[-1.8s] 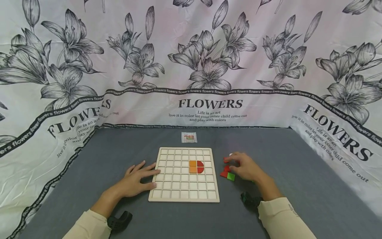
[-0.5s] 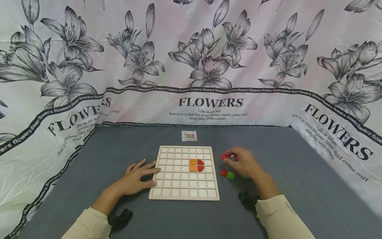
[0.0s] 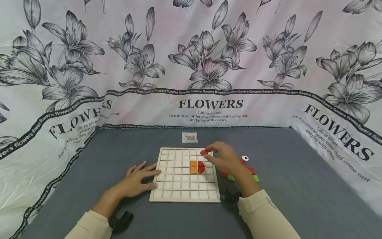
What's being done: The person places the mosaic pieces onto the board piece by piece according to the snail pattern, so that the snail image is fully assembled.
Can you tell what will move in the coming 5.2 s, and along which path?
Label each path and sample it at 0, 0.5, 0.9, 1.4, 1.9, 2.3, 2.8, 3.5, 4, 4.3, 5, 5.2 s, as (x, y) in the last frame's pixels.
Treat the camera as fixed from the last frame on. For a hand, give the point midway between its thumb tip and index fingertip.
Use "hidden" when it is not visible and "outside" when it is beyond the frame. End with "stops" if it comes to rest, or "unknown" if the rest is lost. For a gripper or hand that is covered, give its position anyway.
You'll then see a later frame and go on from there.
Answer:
red quarter-circle mosaic piece: (204, 153) (192, 154) (188, 158) (186, 161) (185, 163) stops
right hand: (207, 154) (195, 155) (191, 157) (188, 160) (189, 162) (189, 163) (191, 160) (194, 157) (205, 149) (217, 147) (232, 154) (231, 159)

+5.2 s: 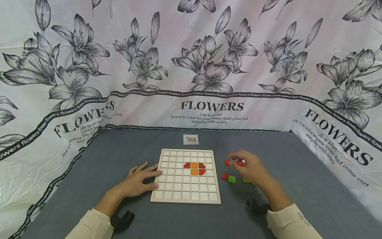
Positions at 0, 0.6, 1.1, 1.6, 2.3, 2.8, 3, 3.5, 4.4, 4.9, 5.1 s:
red quarter-circle mosaic piece: (225, 177) (225, 177) (224, 176) (223, 175) (223, 167) (210, 158) (205, 156) (191, 154) (185, 166) (186, 169) (186, 169)
right hand: (232, 161) (226, 174) (225, 175) (225, 174) (224, 168) (211, 160) (206, 158) (192, 156) (186, 166) (188, 170) (188, 170)

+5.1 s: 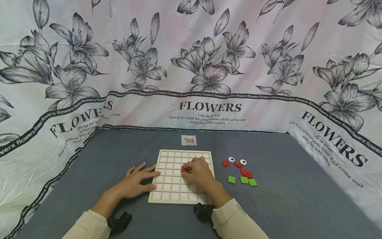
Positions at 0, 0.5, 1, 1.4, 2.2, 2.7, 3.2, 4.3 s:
right hand: (186, 171) (186, 171) (186, 171) (189, 165) (245, 157) (253, 166) (251, 170) (250, 172)

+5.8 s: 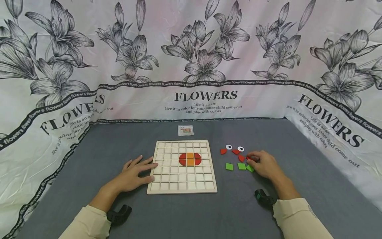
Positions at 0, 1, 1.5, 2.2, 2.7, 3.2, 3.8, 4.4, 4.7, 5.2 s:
red quarter-circle mosaic piece: (249, 157) (251, 150) (226, 151) (202, 157) (199, 160) (199, 167) (199, 169) stops
right hand: (249, 158) (249, 151) (226, 151) (201, 156) (198, 160) (199, 167) (199, 168) (206, 156) (218, 149) (234, 148)

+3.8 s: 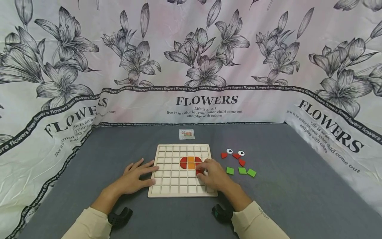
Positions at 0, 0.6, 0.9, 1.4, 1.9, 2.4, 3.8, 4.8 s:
green square mosaic piece: (230, 171) (230, 171) (230, 171) (230, 171) (230, 171) (229, 170) (209, 157) (192, 168)
right hand: (199, 171) (207, 159) (219, 153) (235, 152) (234, 160) (232, 170) (211, 158) (194, 169)

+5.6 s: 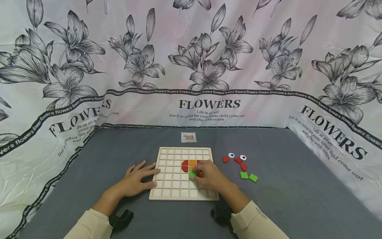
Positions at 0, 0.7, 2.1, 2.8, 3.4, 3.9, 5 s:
green square mosaic piece: (244, 175) (244, 175) (244, 175) (243, 173) (231, 164) (219, 159) (187, 160)
right hand: (195, 175) (204, 167) (245, 174) (243, 172) (232, 165) (220, 160) (189, 161)

